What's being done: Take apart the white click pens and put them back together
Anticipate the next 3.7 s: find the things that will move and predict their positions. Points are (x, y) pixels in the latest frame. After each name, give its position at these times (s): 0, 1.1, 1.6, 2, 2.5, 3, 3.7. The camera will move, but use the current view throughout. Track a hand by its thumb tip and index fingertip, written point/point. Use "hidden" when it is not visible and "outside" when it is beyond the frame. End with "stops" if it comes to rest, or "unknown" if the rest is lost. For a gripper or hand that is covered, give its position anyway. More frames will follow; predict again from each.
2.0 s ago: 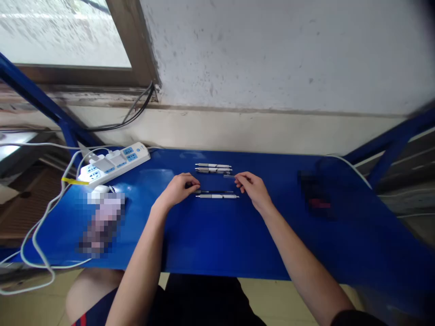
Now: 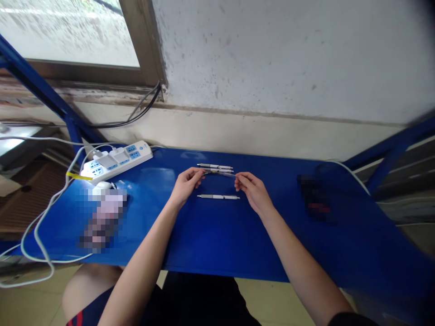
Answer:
left hand: (203, 171)/(205, 173) (214, 181)/(213, 176) (212, 180)/(213, 176) (211, 177)/(212, 180) (212, 179)/(211, 183) (212, 180)/(211, 179) (211, 179)/(211, 175)
right hand: (240, 176)/(238, 176) (231, 181)/(228, 184) (235, 178)/(232, 181) (235, 178)/(232, 181) (234, 179)/(232, 180) (240, 176)/(234, 176) (251, 173)/(237, 172)

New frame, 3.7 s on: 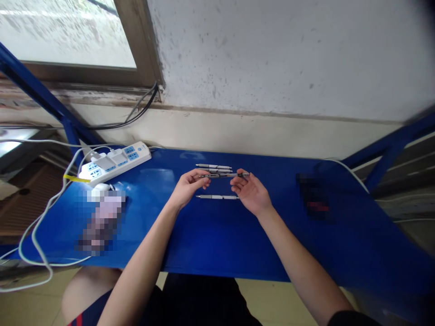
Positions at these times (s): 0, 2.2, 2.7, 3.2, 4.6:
grey and clear click pen: (224, 176) (218, 189) (217, 188) hidden (215, 190)
left hand: (209, 180)/(209, 175) (209, 190)/(211, 189) (207, 189)/(209, 188) unknown

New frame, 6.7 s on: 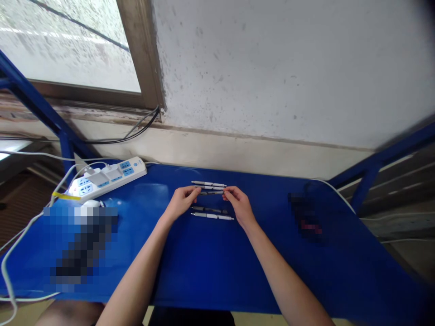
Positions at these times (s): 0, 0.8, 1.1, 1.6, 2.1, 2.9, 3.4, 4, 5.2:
grey and clear click pen: (212, 192) (212, 191) (210, 189) (208, 188) (197, 188) (192, 187) stops
clear pen barrel: hidden hidden hidden hidden (229, 189) (227, 184) (237, 182) (232, 183) (234, 185)
left hand: (201, 190)/(201, 195) (200, 186)/(200, 198) (203, 190)/(204, 186) (195, 182)/(194, 193) (196, 185)/(196, 188) (190, 182)/(190, 184) (194, 184)/(195, 181) (196, 188)/(196, 182) (197, 187)/(195, 183)
right hand: (225, 191)/(224, 191) (226, 191)/(226, 190) (227, 191)/(227, 190) (228, 191)/(228, 190) (237, 188)/(236, 189) (235, 187)/(235, 187) (238, 187)/(235, 184) (232, 189)/(232, 187) (234, 190)/(233, 188)

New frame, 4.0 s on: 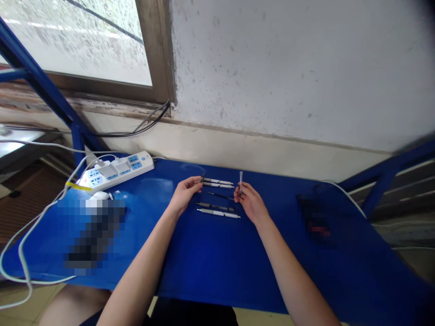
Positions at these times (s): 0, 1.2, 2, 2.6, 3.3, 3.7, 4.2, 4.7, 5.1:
grey and clear click pen: (201, 180) (201, 181) (202, 181) (204, 182) (204, 181) (208, 181) (209, 183) (211, 186) (213, 189)
clear pen barrel: (241, 181) (241, 183) (237, 193) hidden hidden hidden hidden hidden hidden
thin black pen refill: (220, 196) (220, 196) (221, 195) (222, 192) (230, 182) (229, 184) (226, 185) (225, 187) (226, 190)
left hand: (204, 184)/(204, 178) (205, 183)/(203, 180) (200, 179)/(205, 188) (203, 180)/(207, 188) (207, 183)/(206, 182) (208, 184)/(207, 182) (208, 185)/(209, 182) (208, 183)/(209, 192) (212, 188)/(212, 192)
right hand: (241, 187)/(240, 185) (241, 188)/(240, 185) (236, 195)/(233, 191) (228, 194)/(226, 197) (236, 189)/(234, 191) (236, 190)/(234, 191) (236, 191)/(234, 192) (243, 186)/(238, 185) (241, 188)/(243, 202)

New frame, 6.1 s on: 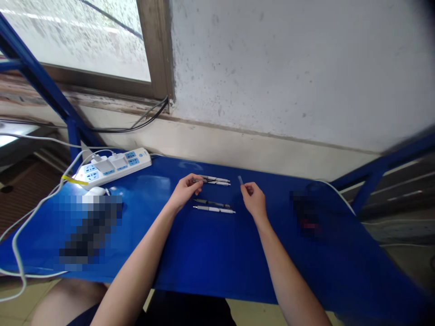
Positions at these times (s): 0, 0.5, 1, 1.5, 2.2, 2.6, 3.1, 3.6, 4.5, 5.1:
grey and clear click pen: (207, 180) (210, 181) (217, 183) (217, 183) (218, 184) (218, 184) (220, 186) (219, 189) (218, 185) (220, 184)
clear pen barrel: (241, 183) (230, 185) hidden hidden hidden hidden hidden hidden hidden hidden
right hand: (241, 185)/(242, 189) (237, 184)/(231, 187) (234, 186)/(231, 183) (235, 183)/(240, 198) (237, 182)/(239, 196) (237, 182)/(239, 196) (236, 183)/(235, 195) (237, 183)/(234, 195) (234, 183)/(231, 194) (238, 183)/(231, 185)

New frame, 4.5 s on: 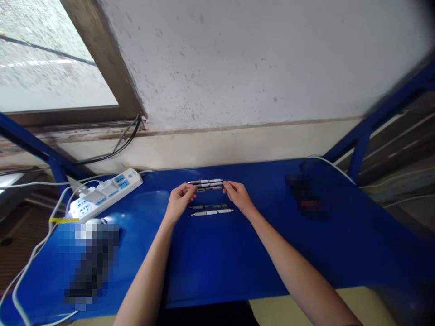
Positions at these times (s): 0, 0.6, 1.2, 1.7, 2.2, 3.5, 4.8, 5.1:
grey and clear click pen: (209, 188) (211, 187) (209, 186) (207, 193) (209, 200) stops
left hand: (196, 187)/(197, 190) (198, 190)/(198, 189) (198, 191)/(198, 189) (203, 198)/(205, 197) (200, 198)/(204, 198) (205, 201)/(210, 202) (192, 193)/(193, 190) (193, 193)/(194, 191)
right hand: (224, 182)/(225, 194) (227, 182)/(222, 185) (230, 180)/(223, 182) (224, 183)/(218, 187) (226, 182)/(221, 187) (225, 186)/(219, 185) stops

